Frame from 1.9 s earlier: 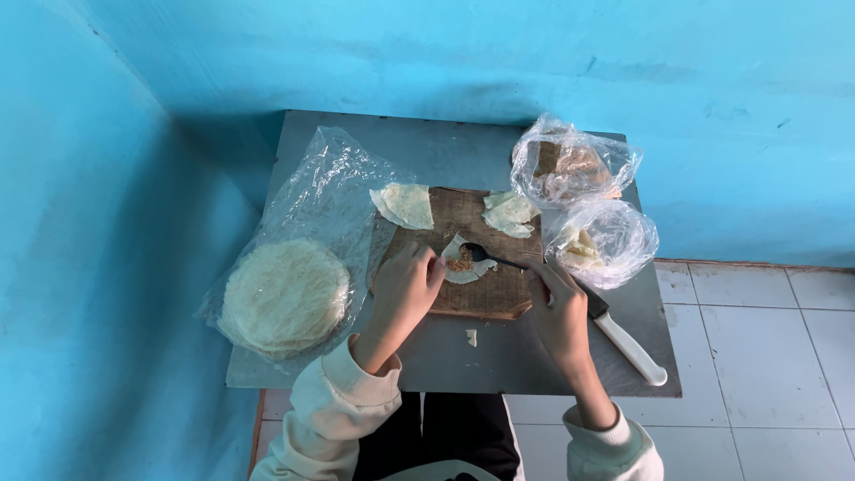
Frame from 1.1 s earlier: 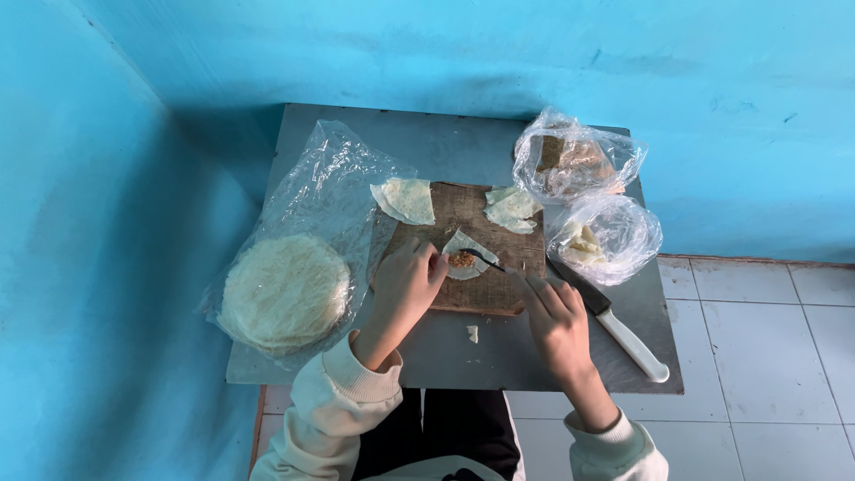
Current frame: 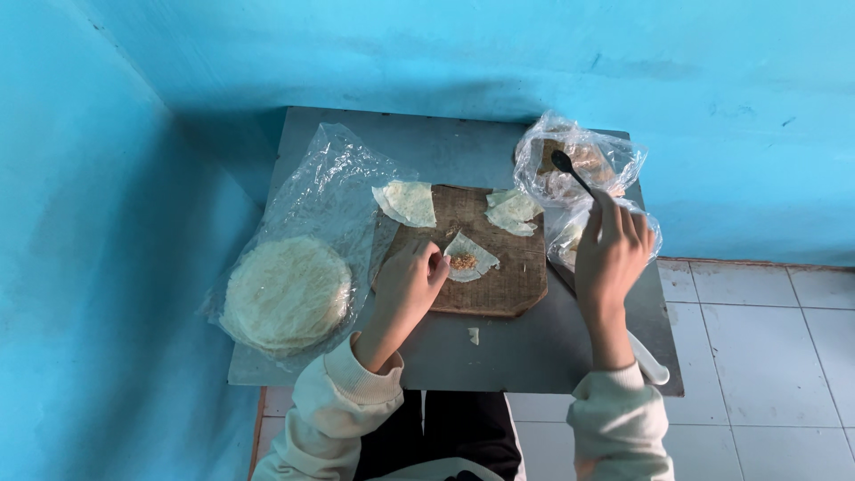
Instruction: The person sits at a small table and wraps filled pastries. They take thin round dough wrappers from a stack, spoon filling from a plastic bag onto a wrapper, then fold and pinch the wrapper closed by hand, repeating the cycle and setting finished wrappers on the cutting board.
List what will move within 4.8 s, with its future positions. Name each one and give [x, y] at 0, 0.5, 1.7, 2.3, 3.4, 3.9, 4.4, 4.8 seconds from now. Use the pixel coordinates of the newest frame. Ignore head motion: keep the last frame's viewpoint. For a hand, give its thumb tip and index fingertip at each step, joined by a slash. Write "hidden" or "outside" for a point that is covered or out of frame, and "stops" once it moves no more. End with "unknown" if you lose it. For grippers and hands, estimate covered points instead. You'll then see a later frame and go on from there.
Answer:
small black spoon: [574, 175] [550, 178] [559, 168] stops
dough wrapper wedge with filling: [466, 259] [474, 257] [478, 245] stops
left hand: [450, 258]/[436, 264] [453, 263]/[441, 263] [460, 253]/[450, 250] [470, 256]/[463, 250] [464, 268]/[468, 251] [468, 272]/[464, 253] [466, 272]/[468, 261] [466, 274]/[467, 263]
right hand: [596, 210]/[596, 205] [555, 202]/[566, 180] [508, 246]/[512, 237] [484, 255]/[491, 238] [502, 265]/[483, 247] [489, 268]/[483, 248] stops

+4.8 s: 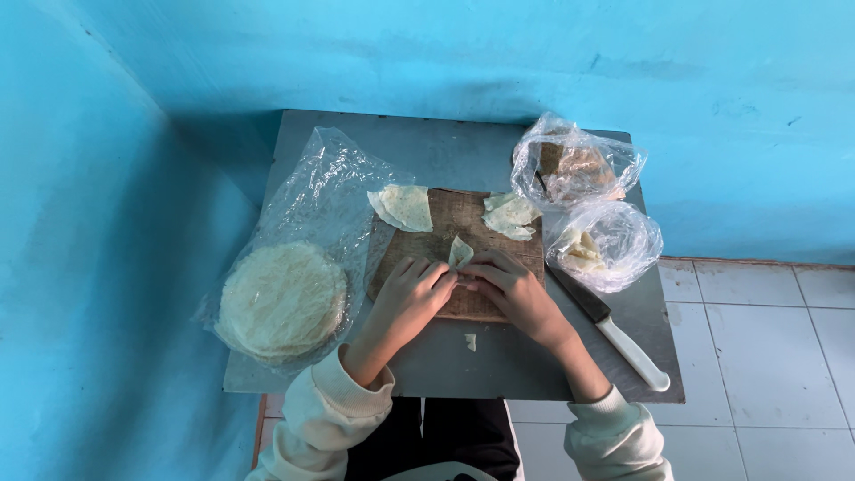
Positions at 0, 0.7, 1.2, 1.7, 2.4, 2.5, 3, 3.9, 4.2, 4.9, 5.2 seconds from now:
left hand: [449, 287]/[450, 277] [452, 282]/[446, 269] [454, 273]/[448, 263] [439, 281]/[448, 267] [453, 278]/[448, 268] [452, 274]/[448, 267] [447, 268]/[450, 257] [453, 269]/[456, 257] [459, 270]/[453, 255] [441, 270]/[451, 254] [456, 267]/[452, 256]
right hand: [469, 288]/[465, 268] [468, 279]/[463, 266] [470, 274]/[468, 263] [469, 275]/[471, 264] [468, 285]/[469, 265] [468, 282]/[469, 260] [473, 269]/[468, 257] [472, 269]/[474, 257] [488, 272]/[476, 256] [476, 272]/[469, 255] [486, 270]/[474, 255]

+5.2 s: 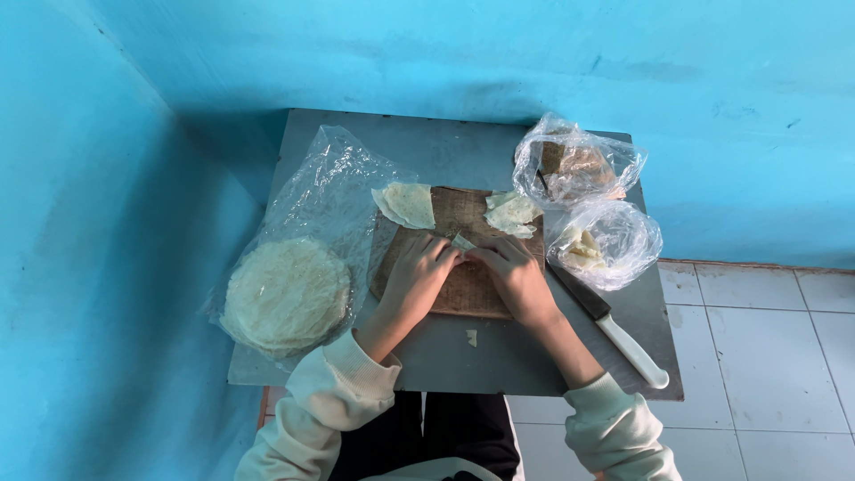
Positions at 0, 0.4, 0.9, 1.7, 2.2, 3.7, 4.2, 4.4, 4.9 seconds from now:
dough wrapper wedge with filling: [462, 247] [461, 246] [451, 243] [456, 242] [461, 250] [460, 235] [469, 229] stops
left hand: [456, 262]/[452, 252] [456, 255]/[453, 248] [451, 244]/[447, 236] [449, 254]/[451, 245] [444, 250]/[451, 242] [455, 240]/[449, 232] stops
right hand: [485, 266]/[473, 251] [486, 270]/[473, 251] [464, 255]/[461, 241] [471, 249]/[466, 239] [473, 248]/[466, 239] [468, 240]/[464, 230] [473, 229]/[469, 220] [472, 243]/[469, 229] [472, 233]/[469, 226]

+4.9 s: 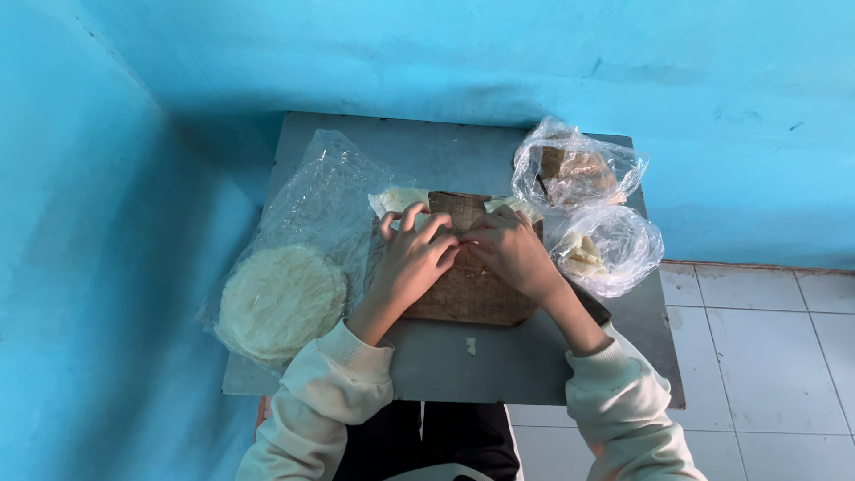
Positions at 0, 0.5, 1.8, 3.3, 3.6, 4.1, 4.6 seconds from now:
dough wrapper wedge with filling: [464, 244] [454, 240] [450, 238] [566, 434] [520, 439] hidden hidden
left hand: [454, 252]/[450, 247] [447, 245]/[443, 242] [450, 243]/[440, 238] [458, 247]/[456, 226] [462, 245]/[460, 224] [467, 245]/[466, 226] [475, 238]/[474, 221]
right hand: [470, 250]/[466, 242] [464, 250]/[463, 238] [462, 248]/[459, 233] [568, 427]/[557, 413] [528, 431]/[519, 432] [512, 352]/[505, 354] [515, 351]/[508, 353]

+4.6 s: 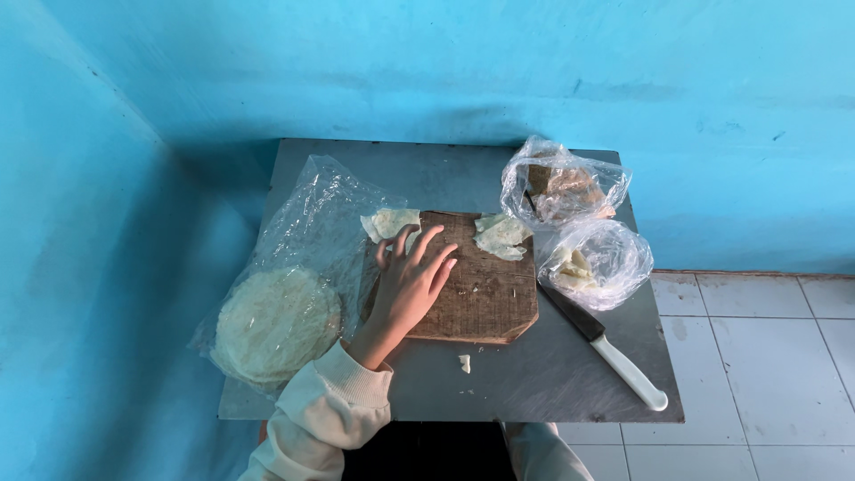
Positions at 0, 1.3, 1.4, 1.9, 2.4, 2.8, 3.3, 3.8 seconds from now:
plain dough wrapper wedge: [391, 220] [397, 245] [398, 246] [399, 245] [425, 245] [451, 279] [445, 289] [450, 291]
left hand: [453, 263]/[451, 246] [388, 256]/[370, 243] [389, 256]/[375, 246] [390, 246]/[381, 242] [411, 246]/[411, 240] [437, 278]/[436, 262] [432, 283]/[427, 277] [431, 281]/[420, 281]
right hand: [503, 373]/[497, 376] [563, 326]/[564, 313] [507, 289]/[500, 276] [476, 270]/[473, 259] [454, 263]/[452, 236] [461, 276]/[461, 266] [449, 285]/[452, 260] [529, 256]/[521, 252]

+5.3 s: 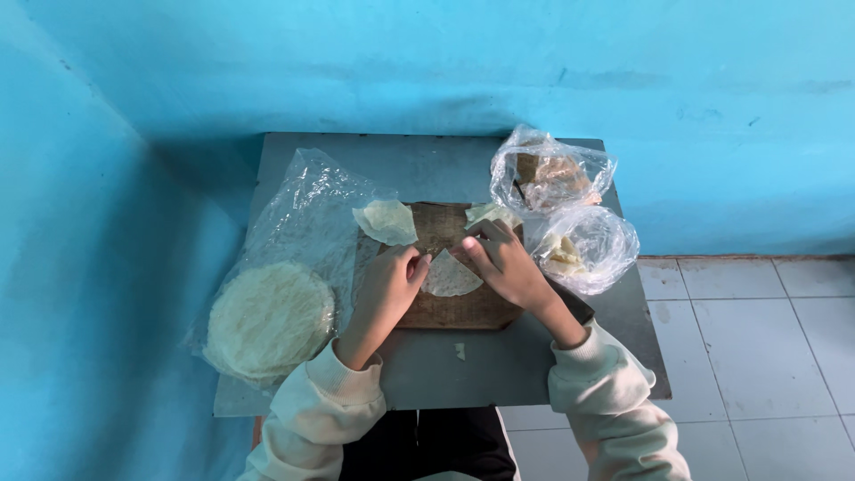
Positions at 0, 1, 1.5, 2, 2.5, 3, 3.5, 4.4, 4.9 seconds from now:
small black spoon: [518, 190] [518, 190] [518, 190] [518, 190] [518, 190] [523, 184] [535, 169] [539, 168] [540, 159]
left hand: [430, 257]/[417, 263] [422, 256]/[408, 260] [424, 272]/[419, 252] [428, 273]/[428, 253] [439, 268]/[439, 245] [427, 279]/[426, 254] [425, 278]/[425, 253] [438, 273]/[425, 269] [435, 266]/[418, 263]
right hand: [468, 243]/[457, 250] [445, 271]/[439, 246] [448, 271]/[446, 243] [474, 267]/[473, 248] [495, 257]/[495, 241] [518, 183]/[536, 171] [544, 155]/[540, 157] [537, 153]/[535, 147] [551, 144]/[550, 141]

